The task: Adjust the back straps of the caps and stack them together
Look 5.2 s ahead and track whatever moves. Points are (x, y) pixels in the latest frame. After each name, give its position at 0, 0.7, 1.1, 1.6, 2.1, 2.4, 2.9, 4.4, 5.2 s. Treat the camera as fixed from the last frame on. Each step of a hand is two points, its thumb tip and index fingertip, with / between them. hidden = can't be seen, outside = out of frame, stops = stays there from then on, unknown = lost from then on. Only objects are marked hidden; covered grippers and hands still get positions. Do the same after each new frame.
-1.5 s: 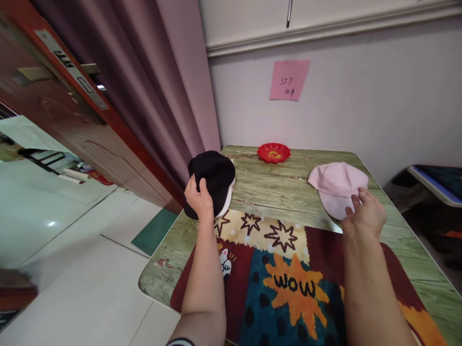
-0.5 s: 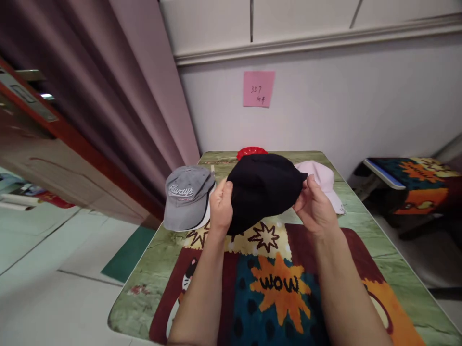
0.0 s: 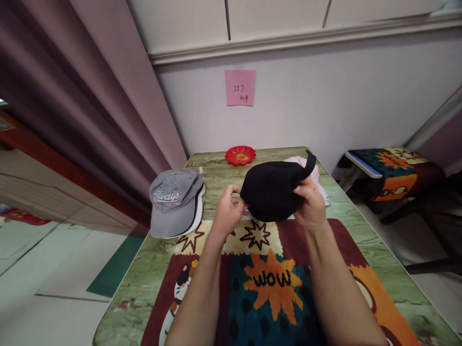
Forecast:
black cap: (273, 190) (252, 210) (253, 211) (253, 213) (256, 215) (255, 210) (254, 211) stops
left hand: (245, 200)/(244, 195) (246, 200)/(245, 193) (242, 199)/(243, 198) (250, 198)/(249, 199) (254, 200)/(256, 195) (249, 196)/(248, 191) (247, 195)/(246, 188) (256, 208)/(254, 200) (242, 198)/(240, 192)
right hand: (291, 188)/(288, 175) (259, 205)/(264, 212) (269, 188)/(264, 186) (253, 197)/(256, 199) (253, 194)/(258, 200) (268, 183)/(265, 186) (258, 189)/(257, 193) (255, 199)/(258, 208) (263, 193)/(260, 194)

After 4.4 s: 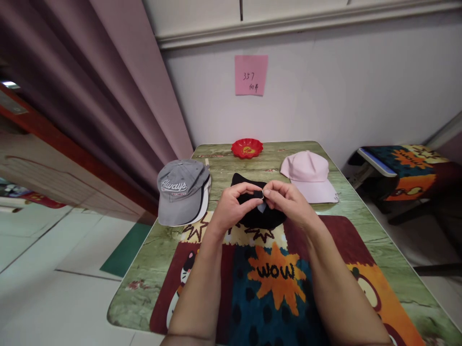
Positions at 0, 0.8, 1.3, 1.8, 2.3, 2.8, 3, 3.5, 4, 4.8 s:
black cap: (260, 207) (258, 204) (258, 206) (258, 206) (258, 207) (259, 209) (259, 209) (259, 209) (252, 201) (254, 205)
left hand: (263, 201)/(262, 192) (249, 189)/(248, 184) (253, 196)/(250, 188) (254, 200)/(251, 191) (255, 202)/(254, 194) (258, 206)/(257, 198) (259, 208)/(258, 200) (258, 205)/(256, 195) (237, 187)/(238, 191) (250, 190)/(246, 192)
right hand: (263, 191)/(265, 200) (272, 186)/(267, 186) (266, 194)/(263, 197) (267, 193)/(265, 196) (264, 194)/(263, 198) (261, 197)/(264, 204) (262, 199)/(264, 205) (259, 196)/(263, 204) (275, 203)/(273, 199) (251, 196)/(249, 188)

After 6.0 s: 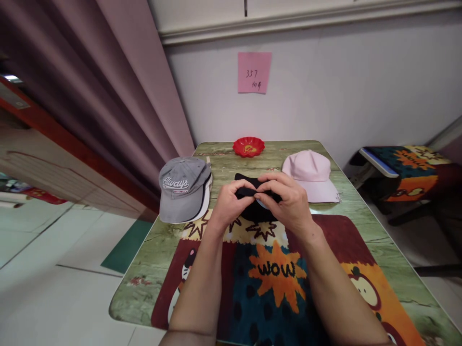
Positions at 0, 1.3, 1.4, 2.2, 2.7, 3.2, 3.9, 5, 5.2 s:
black cap: (256, 205) (262, 205) (262, 205) (265, 205) (265, 206) (264, 206) (264, 206) (258, 205) (257, 205)
left hand: (254, 196)/(255, 194) (265, 195)/(262, 188) (265, 194)/(262, 187) (267, 194)/(267, 187) (266, 195)/(266, 190) (268, 196)/(267, 190) (267, 194)/(267, 191) (258, 193)/(260, 187) (258, 194)/(260, 188)
right hand: (259, 192)/(258, 195) (269, 182)/(270, 188) (267, 183)/(270, 188) (271, 180)/(274, 186) (266, 186)/(270, 190) (268, 184)/(273, 190) (264, 187)/(269, 191) (265, 187)/(260, 188) (265, 188)/(260, 190)

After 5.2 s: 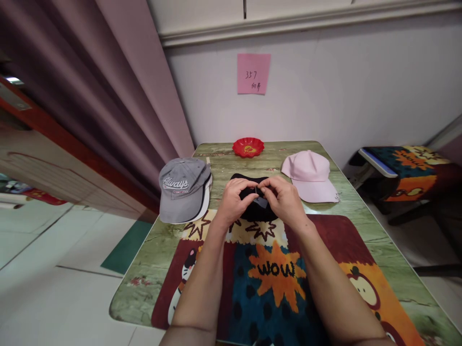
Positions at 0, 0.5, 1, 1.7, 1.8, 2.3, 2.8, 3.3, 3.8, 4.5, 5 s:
left hand: (258, 194)/(259, 189) (259, 194)/(260, 188) (259, 193)/(253, 187) (253, 191)/(253, 188) (254, 191)/(253, 187) (254, 189)/(255, 191) (254, 189)/(254, 190) (244, 190)/(245, 191) (237, 188)/(237, 188) (245, 190)/(243, 193) (229, 183)/(233, 185)
right hand: (265, 188)/(259, 190) (263, 188)/(260, 188) (261, 190)/(260, 183) (259, 194)/(253, 186) (259, 195)/(253, 186) (261, 191)/(259, 184) (258, 192)/(255, 187) (259, 193)/(258, 187) (260, 194)/(259, 186) (271, 186)/(273, 197) (288, 180)/(279, 179)

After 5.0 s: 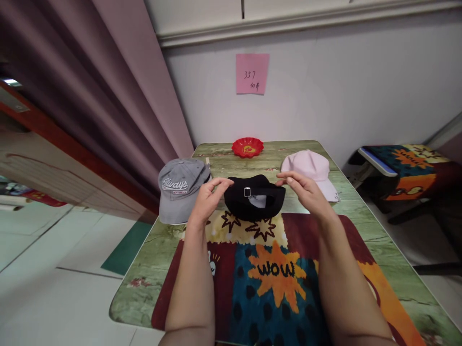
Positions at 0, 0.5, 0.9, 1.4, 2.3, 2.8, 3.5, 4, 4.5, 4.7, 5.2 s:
black cap: (255, 198) (262, 201) (263, 202) (271, 195) (241, 150) (334, 133) (308, 167) stops
left hand: (228, 183)/(232, 185) (228, 202)/(240, 183) (236, 193)/(232, 192) (242, 178)/(244, 179) (236, 175)/(233, 169) (235, 177)/(234, 177) (234, 177)/(233, 178) (235, 178)/(233, 179) (194, 179)/(183, 175) (189, 186)/(178, 183) (190, 187)/(169, 181)
right hand: (287, 180)/(278, 179) (288, 201)/(275, 196) (282, 191)/(276, 186) (296, 171)/(298, 171) (276, 178)/(274, 171) (334, 175)/(339, 175) (332, 183)/(343, 182) (299, 188)/(317, 176) (303, 181)/(313, 174) (296, 179)/(300, 175) (288, 179)/(289, 177)

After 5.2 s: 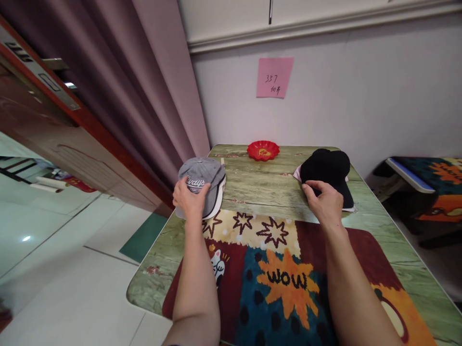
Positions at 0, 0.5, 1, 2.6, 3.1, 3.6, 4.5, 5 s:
gray cap with white lettering: (200, 184) (201, 183) (198, 179) (270, 191) (267, 201) (267, 204) (274, 203) (277, 203)
left hand: (206, 184)/(188, 177) (200, 184)/(181, 178) (189, 175)/(177, 170) unknown
right hand: (306, 185)/(307, 183) (303, 186)/(303, 185) (297, 185)/(297, 186) (291, 213)/(273, 189) (274, 212)/(275, 210) (275, 225)/(279, 221) (276, 204)/(285, 209) (283, 191)/(281, 191)

